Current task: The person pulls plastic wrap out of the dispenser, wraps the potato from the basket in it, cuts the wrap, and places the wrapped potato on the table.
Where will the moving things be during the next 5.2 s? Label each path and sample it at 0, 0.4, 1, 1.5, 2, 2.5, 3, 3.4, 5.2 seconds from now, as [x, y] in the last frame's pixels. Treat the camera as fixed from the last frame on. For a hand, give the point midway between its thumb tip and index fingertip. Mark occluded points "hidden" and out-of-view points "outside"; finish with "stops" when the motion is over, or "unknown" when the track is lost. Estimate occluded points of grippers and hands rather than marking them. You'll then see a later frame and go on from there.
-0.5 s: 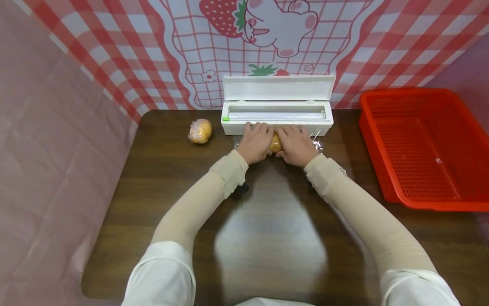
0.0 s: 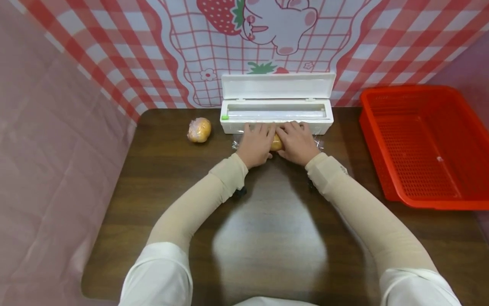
potato in clear plastic wrap: [276, 142] [277, 141] [277, 142] [276, 141] [276, 140] [264, 145] stops
left hand: [277, 139] [277, 137] [277, 138] [276, 139] [277, 137] [241, 127] [238, 124] [237, 125] unknown
right hand: [280, 139] [279, 138] [280, 141] [279, 141] [279, 134] [239, 118] [238, 124] [246, 124] [270, 143]

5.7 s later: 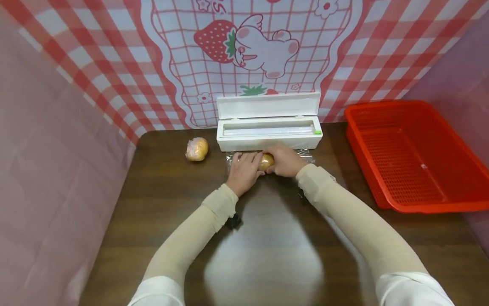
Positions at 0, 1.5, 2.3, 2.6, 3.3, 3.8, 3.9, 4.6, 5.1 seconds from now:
potato in clear plastic wrap: [266, 162] [274, 197] [273, 193] [274, 188] [278, 204] [276, 211] [275, 211] [281, 217] [283, 223]
left hand: [268, 163] [271, 196] [269, 197] [278, 201] [295, 205] [292, 208] [291, 208] [285, 204] [284, 193]
right hand: [269, 162] [273, 194] [287, 197] [293, 181] [273, 191] [274, 193] [276, 195] [285, 212] [282, 222]

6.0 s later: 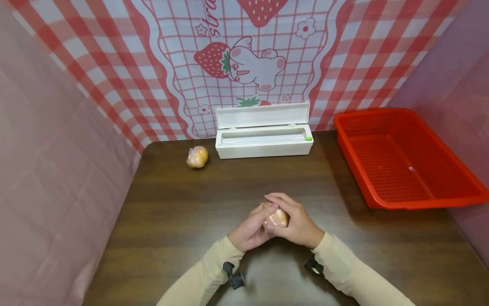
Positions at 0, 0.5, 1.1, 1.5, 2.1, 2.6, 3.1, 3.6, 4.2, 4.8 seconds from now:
potato in clear plastic wrap: [275, 216] [275, 212] [278, 214] [277, 216] [279, 222] [280, 226] [279, 232] [278, 236] stops
left hand: [286, 204] [281, 197] [277, 200] [276, 201] [277, 208] [278, 210] stops
right hand: [271, 208] [285, 199] [273, 212] [273, 212] [274, 220] [274, 221] [272, 224] [273, 224] [272, 223] [274, 218]

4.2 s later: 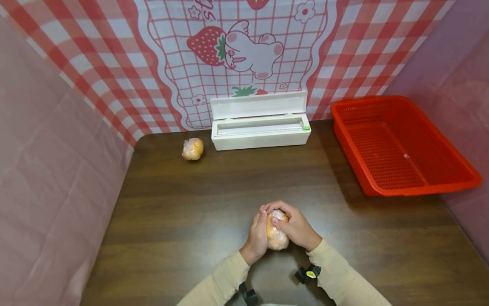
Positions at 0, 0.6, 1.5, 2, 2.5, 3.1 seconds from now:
potato in clear plastic wrap: [277, 229] [277, 230] [238, 193] [182, 172] [167, 160] hidden
left hand: [275, 208] [275, 205] [241, 184] [184, 165] [166, 154] unknown
right hand: [272, 215] [273, 210] [285, 182] [287, 188] [287, 190] unknown

